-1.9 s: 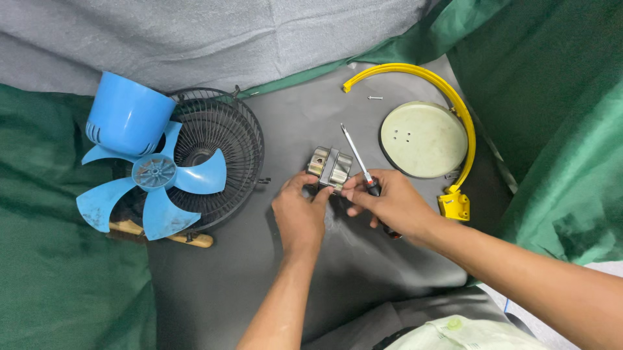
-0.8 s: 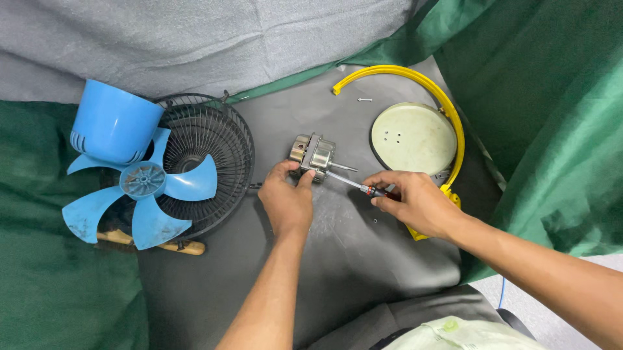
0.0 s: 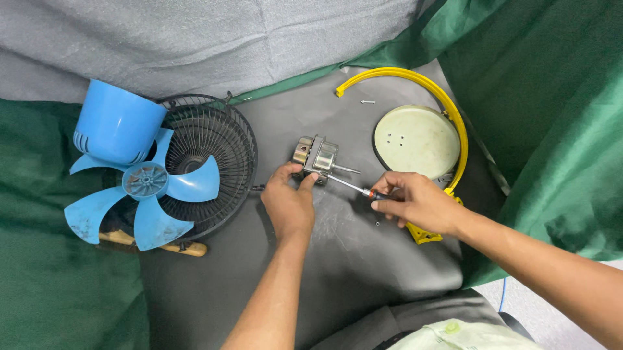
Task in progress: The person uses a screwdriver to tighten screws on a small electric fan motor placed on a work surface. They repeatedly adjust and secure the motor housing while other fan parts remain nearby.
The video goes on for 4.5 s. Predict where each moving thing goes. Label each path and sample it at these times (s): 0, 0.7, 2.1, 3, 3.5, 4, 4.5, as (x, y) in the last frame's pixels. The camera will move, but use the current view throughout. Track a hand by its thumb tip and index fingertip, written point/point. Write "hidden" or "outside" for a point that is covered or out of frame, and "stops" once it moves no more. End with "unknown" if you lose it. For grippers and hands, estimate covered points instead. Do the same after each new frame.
right hand: (376, 209)/(374, 202) (376, 210)/(378, 200) (382, 194)/(378, 198) (382, 194)/(384, 208) (378, 203)/(387, 200) (379, 191)/(384, 208) (379, 189)/(384, 207)

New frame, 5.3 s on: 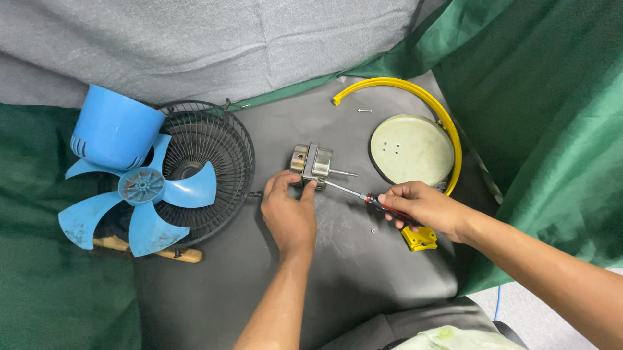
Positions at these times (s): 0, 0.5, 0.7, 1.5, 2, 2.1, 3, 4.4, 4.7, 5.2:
red and black screwdriver: (366, 197) (366, 194) (367, 196) (367, 194) (366, 194) (366, 195) (366, 192) (368, 187) stops
right hand: (380, 199)/(384, 216) (384, 203)/(385, 210) (383, 212)/(389, 208) (387, 214)/(394, 209) (387, 203)/(390, 214) (384, 204)/(384, 214) (387, 214)/(396, 202) (393, 186)/(391, 198) (395, 188)/(399, 197) (393, 181)/(396, 196)

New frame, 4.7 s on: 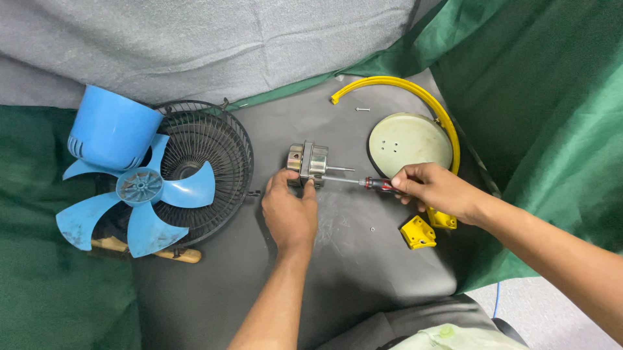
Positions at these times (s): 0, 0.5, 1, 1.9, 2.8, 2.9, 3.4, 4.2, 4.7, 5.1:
right hand: (394, 184)/(397, 194) (392, 178)/(395, 193) (394, 201)/(392, 188) (389, 206)/(392, 186) (394, 204)/(397, 178) (394, 203)/(402, 187) (394, 199)/(403, 184) (397, 189)/(403, 176) (397, 185)/(399, 184) (397, 193)/(400, 184)

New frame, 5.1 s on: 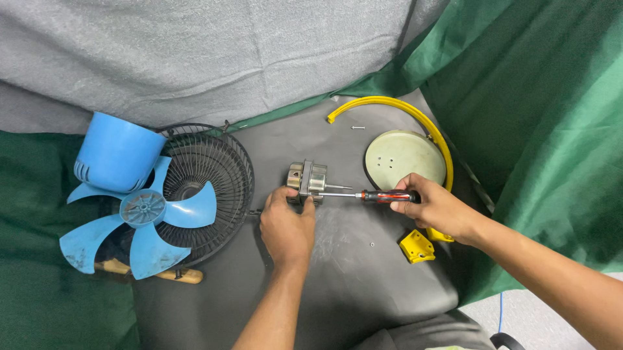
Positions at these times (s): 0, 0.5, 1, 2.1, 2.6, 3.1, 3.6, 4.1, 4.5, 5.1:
right hand: (393, 208)/(396, 199) (392, 205)/(393, 205) (391, 195)/(389, 203) (391, 197)/(392, 200) (389, 196)/(384, 199) (391, 206)/(395, 190) (391, 205)/(396, 194) (393, 196)/(396, 200) (392, 198)/(395, 196) (388, 207)/(391, 189)

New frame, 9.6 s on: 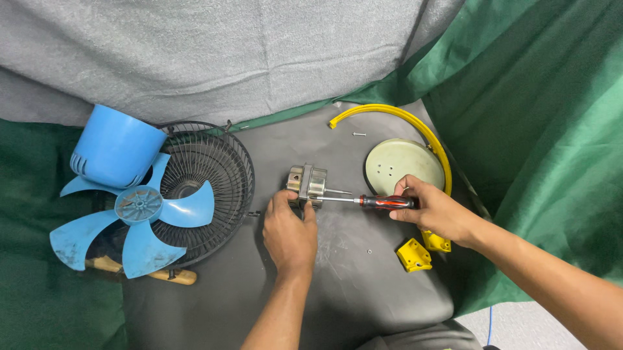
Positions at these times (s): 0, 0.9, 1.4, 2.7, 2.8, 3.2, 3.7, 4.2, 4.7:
right hand: (392, 217)/(397, 203) (392, 221)/(397, 208) (391, 211)/(392, 212) (390, 207)/(393, 219) (390, 205)/(391, 224) (391, 216)/(392, 216) (389, 213)/(390, 223) (391, 210)/(393, 223) (382, 230)/(379, 218)

